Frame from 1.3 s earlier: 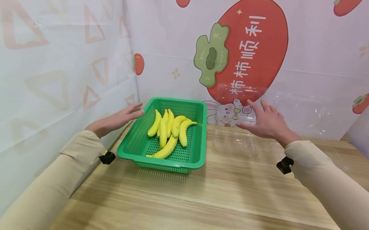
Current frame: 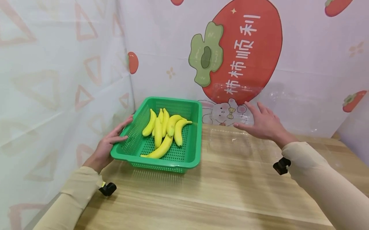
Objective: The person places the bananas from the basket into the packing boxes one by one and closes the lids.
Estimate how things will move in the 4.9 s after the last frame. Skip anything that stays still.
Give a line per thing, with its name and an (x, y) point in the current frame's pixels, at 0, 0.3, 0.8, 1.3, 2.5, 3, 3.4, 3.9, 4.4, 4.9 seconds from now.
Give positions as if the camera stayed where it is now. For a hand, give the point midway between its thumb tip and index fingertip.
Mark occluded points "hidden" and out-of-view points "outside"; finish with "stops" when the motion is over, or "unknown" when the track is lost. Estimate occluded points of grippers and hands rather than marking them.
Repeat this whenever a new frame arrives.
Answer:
right hand: (241, 114) (241, 113) (231, 104) (214, 98) (188, 91) (182, 91) (178, 93) (178, 98) (180, 105) (171, 114)

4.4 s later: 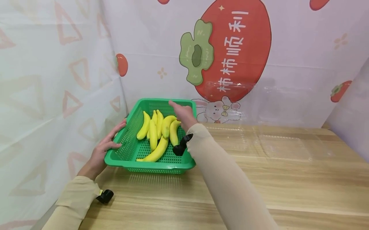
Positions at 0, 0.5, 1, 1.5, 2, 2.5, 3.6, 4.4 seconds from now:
yellow banana: (166, 123) (166, 123) (165, 128) (164, 127) (164, 128) (165, 125) hidden (169, 113)
right hand: (173, 106) (165, 115) (164, 124) (162, 129) (161, 129) (164, 127) (167, 120) (168, 117)

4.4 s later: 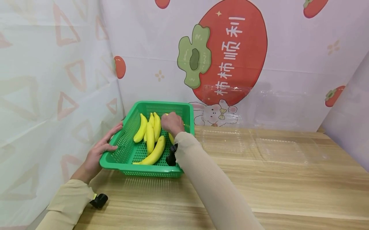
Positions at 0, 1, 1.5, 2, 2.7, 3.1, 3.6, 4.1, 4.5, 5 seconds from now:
yellow banana: (166, 115) (163, 108) (163, 107) (163, 106) (163, 105) (164, 105) (164, 103) (165, 98) (167, 99) (173, 99)
right hand: (165, 120) (159, 105) (160, 104) (159, 102) (160, 101) (160, 101) (161, 100) (165, 95) (169, 96) (175, 97)

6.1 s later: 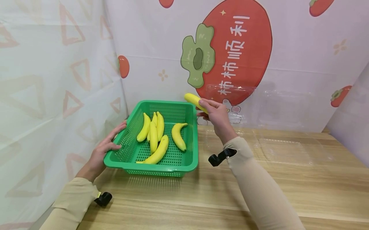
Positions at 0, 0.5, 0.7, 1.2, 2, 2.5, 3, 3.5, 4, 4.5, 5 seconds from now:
yellow banana: (197, 102) (208, 107) (214, 110) (219, 112) (222, 117) (221, 120) (222, 125) (220, 130) (218, 135) (218, 138) (218, 139)
right hand: (199, 99) (211, 104) (216, 107) (222, 110) (225, 114) (223, 119) (222, 125) (221, 131) (220, 138) stops

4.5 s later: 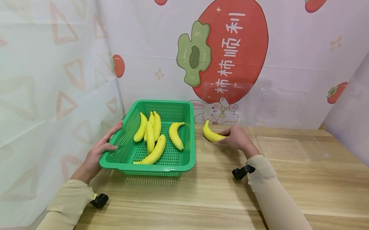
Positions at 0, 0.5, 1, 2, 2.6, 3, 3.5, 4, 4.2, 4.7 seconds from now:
right hand: (218, 139) (218, 139) (218, 136) (220, 121) (219, 121) (218, 121) (215, 121) (209, 117) (206, 113) (201, 106)

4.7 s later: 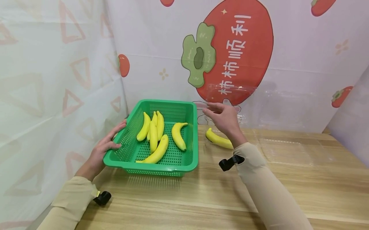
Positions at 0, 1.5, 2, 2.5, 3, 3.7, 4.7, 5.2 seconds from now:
right hand: (205, 106) (177, 90) (170, 91) (163, 97) (157, 102) (164, 109) (171, 128) (172, 132)

